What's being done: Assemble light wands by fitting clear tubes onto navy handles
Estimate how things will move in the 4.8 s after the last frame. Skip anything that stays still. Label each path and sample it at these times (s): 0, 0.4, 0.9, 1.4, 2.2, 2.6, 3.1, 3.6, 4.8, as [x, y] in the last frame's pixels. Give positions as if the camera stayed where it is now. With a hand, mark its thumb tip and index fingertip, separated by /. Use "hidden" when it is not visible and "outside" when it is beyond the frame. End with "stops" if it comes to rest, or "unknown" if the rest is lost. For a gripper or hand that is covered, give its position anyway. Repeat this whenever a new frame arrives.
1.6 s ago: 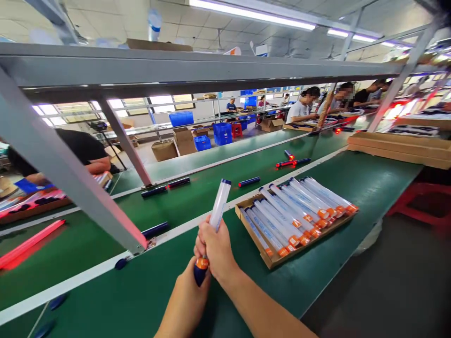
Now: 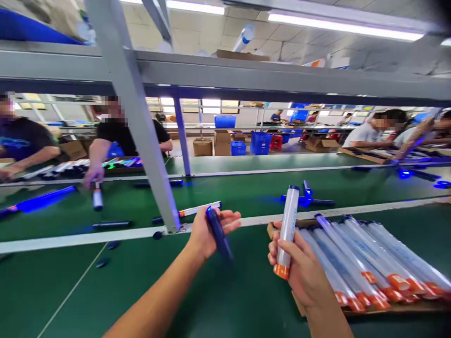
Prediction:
navy wand handle: [218, 235] outside outside outside outside outside outside outside hidden
clear tube with orange collar: [287, 232] [226, 257] [220, 260] [226, 256] [241, 259] [238, 251] [215, 239] [215, 239] hidden
left hand: [212, 205]/[224, 216] [203, 331]/[212, 313] [201, 326]/[211, 307] outside/[223, 321] [219, 330]/[225, 299] [217, 324]/[219, 292] [178, 292]/[186, 232] [203, 267]/[208, 236] unknown
right hand: [279, 238]/[279, 226] [229, 245]/[226, 245] [212, 256]/[219, 253] [201, 260]/[217, 255] [226, 247]/[237, 260] [218, 247]/[229, 257] [179, 270]/[195, 264] [196, 257]/[209, 255] [346, 241]/[344, 240]

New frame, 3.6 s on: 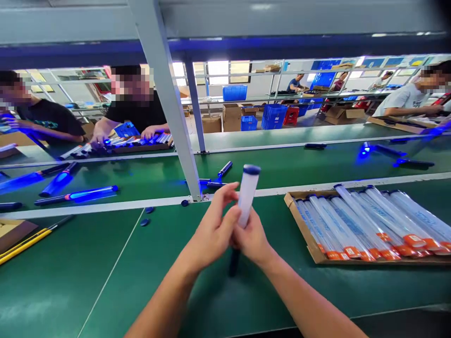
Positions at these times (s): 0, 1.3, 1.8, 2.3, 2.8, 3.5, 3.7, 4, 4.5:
navy wand handle: [235, 261] hidden hidden [130, 194] stops
clear tube with orange collar: [246, 199] hidden hidden [150, 178] stops
navy wand handle: [215, 185] hidden hidden [230, 253] [234, 277] [239, 276] [241, 274] [249, 271] [256, 282]
clear tube with orange collar: hidden [350, 200] [361, 187] [282, 212] [269, 212] [262, 210] [270, 208] [279, 211] [275, 212]
right hand: [231, 212]/[240, 212] [364, 206]/[360, 205] [356, 188]/[368, 183] [270, 206]/[273, 205] [252, 202]/[260, 206] [244, 205]/[248, 207] [250, 205]/[255, 206] [264, 204]/[268, 205] [264, 210]/[267, 206]

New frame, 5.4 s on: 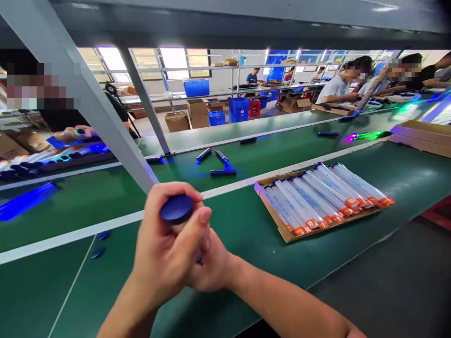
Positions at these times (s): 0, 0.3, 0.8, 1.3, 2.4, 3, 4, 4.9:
navy wand handle: [226, 283] [231, 277] [217, 178] outside stops
clear tube with orange collar: [185, 230] [235, 200] [231, 158] [63, 203] stops
navy wand handle: [223, 173] [223, 173] [200, 177] [187, 179] [198, 290] [203, 278] [211, 289] [234, 279]
clear tube with orange collar: hidden hidden hidden [306, 197] [238, 209] [231, 207] [212, 201] [228, 207]
left hand: [205, 211]/[195, 193] [236, 259]/[234, 259] [210, 188]/[205, 185] [186, 181]/[182, 177] [222, 282]/[223, 261] [227, 273]/[222, 252] unknown
right hand: [168, 272]/[182, 254] [221, 200]/[229, 198] [243, 184]/[248, 172] [296, 201]/[297, 200] [224, 202]/[231, 207] [213, 204]/[223, 207] [191, 223]/[199, 212] [216, 208]/[223, 209]

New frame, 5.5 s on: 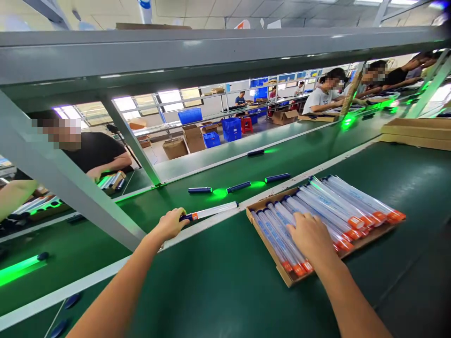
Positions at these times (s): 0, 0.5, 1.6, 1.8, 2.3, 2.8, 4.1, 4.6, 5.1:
navy wand handle: [183, 220] hidden outside outside outside outside outside hidden hidden
clear tube with orange collar: [214, 210] [184, 217] [184, 217] [184, 217] [184, 217] [184, 217] [184, 217] hidden hidden
navy wand handle: [200, 191] [193, 186] outside outside outside outside outside stops
clear tube with orange collar: [303, 223] hidden [240, 241] [234, 242] [149, 277] [202, 235] [132, 206] stops
clear tube with orange collar: hidden hidden hidden hidden hidden hidden hidden [323, 230] [279, 221]
left hand: [189, 218]/[187, 217] [195, 193]/[192, 189] outside outside/[214, 325] unknown

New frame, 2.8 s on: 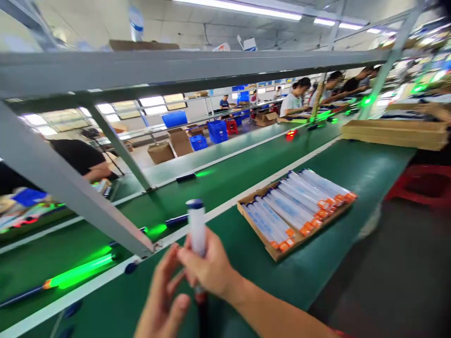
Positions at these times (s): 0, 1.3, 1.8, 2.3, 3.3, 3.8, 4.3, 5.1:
navy wand handle: [201, 299] outside outside outside outside outside hidden hidden
clear tube with orange collar: [197, 233] [126, 211] [126, 211] [126, 211] [126, 211] [126, 211] [126, 211] hidden
navy wand handle: [177, 222] [177, 222] hidden hidden outside outside [196, 318] [206, 303]
clear tube with orange collar: hidden hidden [308, 211] [285, 193] [228, 241] [207, 229] [165, 253] [216, 234]
left hand: [196, 304]/[196, 266] [60, 258]/[59, 256] unknown

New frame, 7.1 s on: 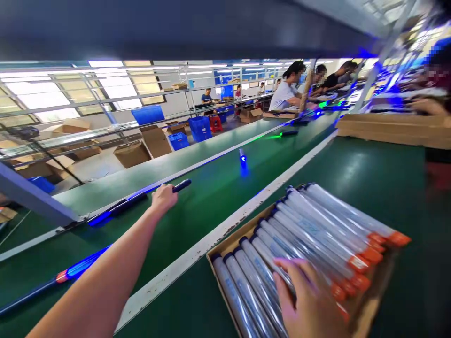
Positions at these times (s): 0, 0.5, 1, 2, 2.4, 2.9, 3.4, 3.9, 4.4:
clear tube with orange collar: [289, 277] outside hidden hidden hidden hidden hidden hidden hidden

